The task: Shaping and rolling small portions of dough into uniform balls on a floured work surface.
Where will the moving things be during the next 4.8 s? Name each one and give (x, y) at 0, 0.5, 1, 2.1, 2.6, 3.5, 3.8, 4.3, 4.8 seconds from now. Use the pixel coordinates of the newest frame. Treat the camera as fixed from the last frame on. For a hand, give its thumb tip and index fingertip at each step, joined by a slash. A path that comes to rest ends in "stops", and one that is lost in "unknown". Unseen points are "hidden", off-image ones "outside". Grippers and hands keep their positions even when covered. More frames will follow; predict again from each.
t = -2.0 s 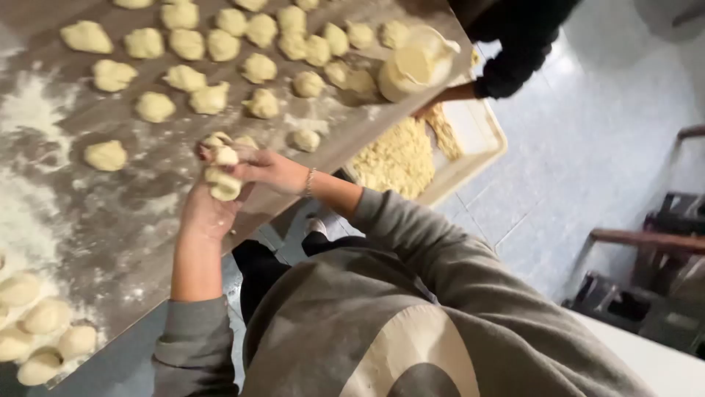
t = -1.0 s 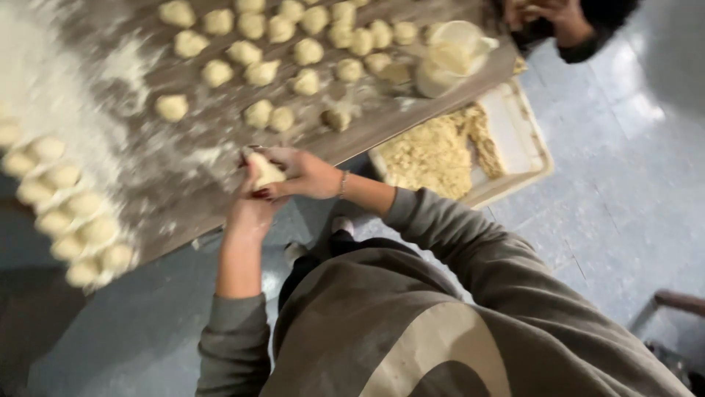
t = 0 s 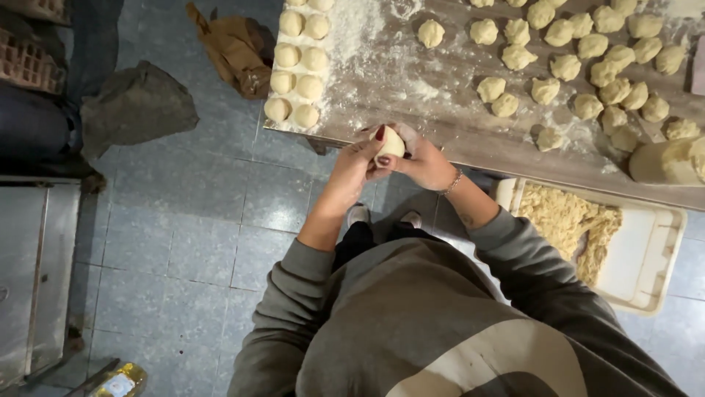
dough ball: (388, 143) (410, 129) (409, 167) (350, 62) (329, 35) outside stops
dough ball: hidden hidden hidden outside outside (493, 0) outside (500, 46) (591, 93)
left hand: (376, 137)/(385, 147) (391, 126)/(375, 104) (340, 115)/(391, 64) (262, 89)/(295, 31) (248, 72)/(289, 57) (280, 62)/(300, 59) (378, 57)/(391, 56) (441, 101)/(447, 102) (473, 105)/(475, 109)
right hand: (387, 166)/(381, 129) (404, 142)/(409, 108) (400, 168)/(398, 139) (348, 105)/(346, 78) (330, 78)/(338, 53) (504, 21)/(513, 17) (406, 63)/(415, 42) (451, 114)/(461, 65) (498, 135)/(531, 85)

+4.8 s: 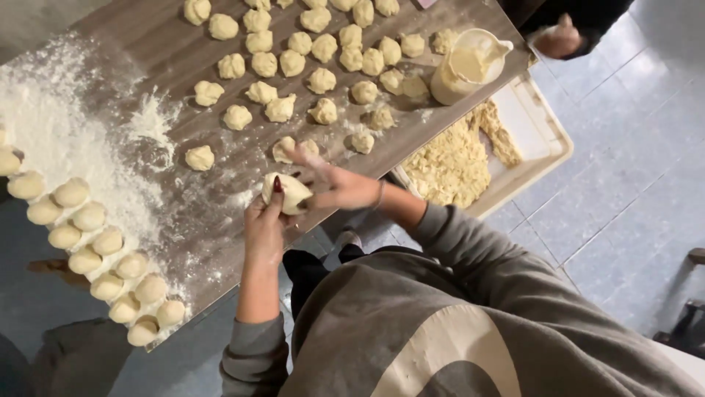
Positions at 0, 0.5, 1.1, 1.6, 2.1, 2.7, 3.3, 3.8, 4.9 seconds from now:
dough ball: (287, 193) (268, 224) (221, 252) (173, 261) (23, 379) outside (8, 324) (70, 220) (83, 163)
dough ball: (196, 9) (196, 9) (196, 9) (196, 9) (196, 9) (196, 9) (196, 9) (196, 9) (213, 51)
left hand: (280, 188)/(289, 181) (274, 209)/(284, 202) (254, 225)/(268, 220) (194, 250)/(212, 219) (160, 322)/(128, 244) (105, 284)/(97, 243) (112, 298)/(132, 222) (112, 314)/(147, 260) (175, 283)/(197, 265)
right hand: (309, 202)/(293, 150) (297, 219)/(273, 177) (271, 237)/(245, 226) (255, 242)/(227, 208) (215, 312)/(190, 296) (186, 299)/(170, 288) (171, 299)/(134, 259) (159, 209)/(138, 188) (262, 49)/(261, 41)

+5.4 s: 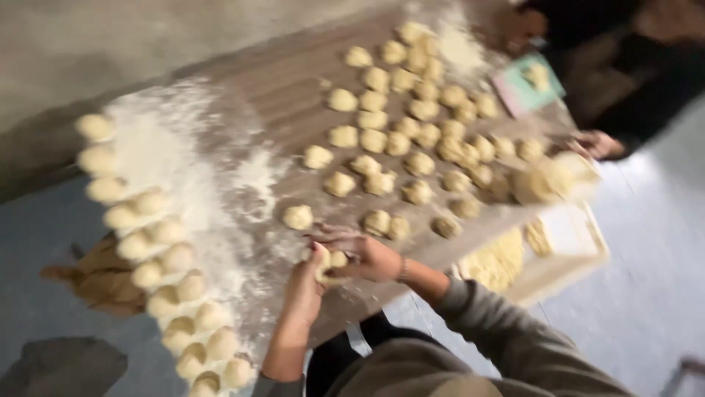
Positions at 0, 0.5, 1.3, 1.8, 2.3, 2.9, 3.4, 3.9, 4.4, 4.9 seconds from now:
dough ball: (328, 264) (406, 264) (435, 274) (447, 284) (466, 293) (492, 310) outside outside outside (75, 301)
left hand: (312, 249)/(327, 249) (361, 238)/(371, 239) (370, 249)/(376, 250) (373, 253)/(376, 249) (379, 254)/(379, 251) (367, 263)/(367, 265) (306, 395)/(333, 266) (299, 372)/(287, 292) (193, 358)/(210, 289) (125, 376)/(155, 306)
right hand: (339, 280)/(320, 252) (387, 271)/(377, 251) (408, 261)/(406, 221) (404, 268)/(396, 231) (406, 278)/(401, 230) (415, 298)/(409, 243) (386, 355)/(375, 327) (326, 373)/(306, 345) (285, 345)/(268, 330) (207, 257)/(200, 224)

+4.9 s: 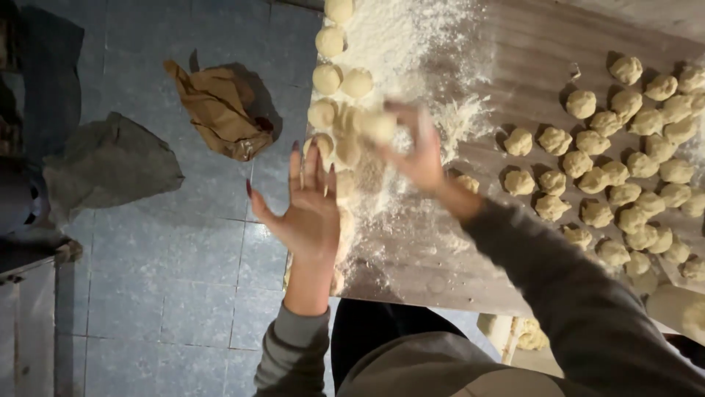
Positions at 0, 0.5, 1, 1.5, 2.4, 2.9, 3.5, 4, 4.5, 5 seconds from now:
dough ball: (377, 126) (360, 43) (406, 35) stops
dough ball: (580, 104) (580, 104) (585, 98) (469, 232) (671, 380) outside (652, 390) outside outside outside
left hand: (252, 194)/(297, 149) (257, 222)/(298, 197) (282, 227)/(312, 210) (406, 208)/(422, 210) (511, 263)/(508, 253) (502, 264)/(497, 252) (489, 258)/(491, 252) (492, 267)/(492, 263) (490, 278)/(467, 229) (375, 382)/(462, 318)
right hand: (366, 141)/(390, 106) (358, 70)/(367, 52) (569, 109)/(582, 88) (437, 239)/(444, 201) (555, 335)/(580, 283) (578, 360)/(565, 296) (539, 322)/(531, 276) (560, 342)/(560, 283) (506, 315)/(543, 288) (444, 392)/(443, 380)

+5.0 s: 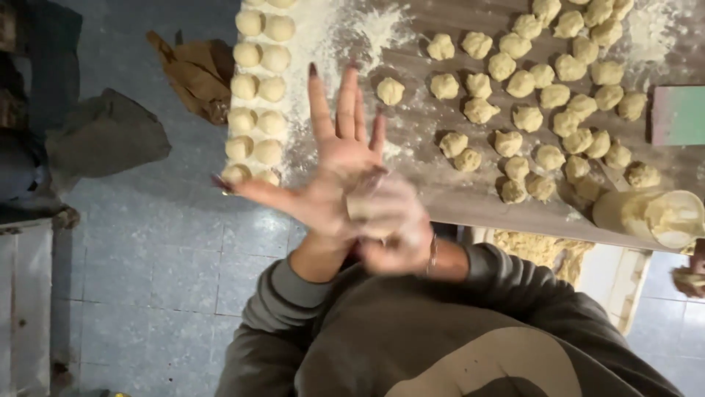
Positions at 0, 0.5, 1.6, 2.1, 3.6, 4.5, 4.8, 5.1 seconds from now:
dough ball: (372, 215) (311, 99) outside outside stops
dough ball: outside outside outside outside (449, 209) (477, 242) (437, 271) (399, 264)
left hand: (296, 222)/(344, 113) (284, 131)/(289, 114) (239, 126)/(269, 113) (252, 129)/(269, 122) (408, 186)/(418, 183) (432, 213)/(439, 212) (390, 237)/(402, 231) (358, 225)/(364, 218)
right hand: (366, 239)/(362, 225) (337, 182)/(334, 142) (335, 1)/outside outside (454, 231)/(436, 192) (463, 257)/(475, 220) (412, 272)/(416, 237) (390, 298)/(398, 235)

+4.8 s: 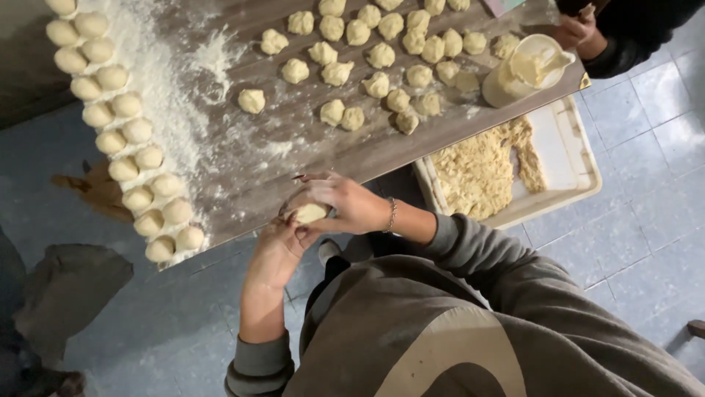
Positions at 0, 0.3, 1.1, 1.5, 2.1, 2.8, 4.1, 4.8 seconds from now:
dough ball: (310, 213) (274, 228) (207, 286) (153, 268) (107, 209) (140, 51) hidden hidden
dough ball: (301, 22) (301, 22) (301, 22) (301, 22) (301, 22) (301, 22) (313, 41) (252, 221)
left hand: (289, 214)/(301, 205) (271, 221)/(278, 214) (221, 277)/(216, 217) (142, 287)/(192, 189) (141, 234)/(161, 203) (137, 229)/(170, 186) (186, 259)/(204, 244) (285, 207)/(299, 200)
right hand: (311, 229)/(292, 198) (286, 256)/(256, 201) (229, 284)/(215, 250) (212, 274)/(195, 240) (201, 230)/(165, 203) (175, 71)/(167, 42) (328, 62)/(333, 40) (305, 217)/(279, 195)

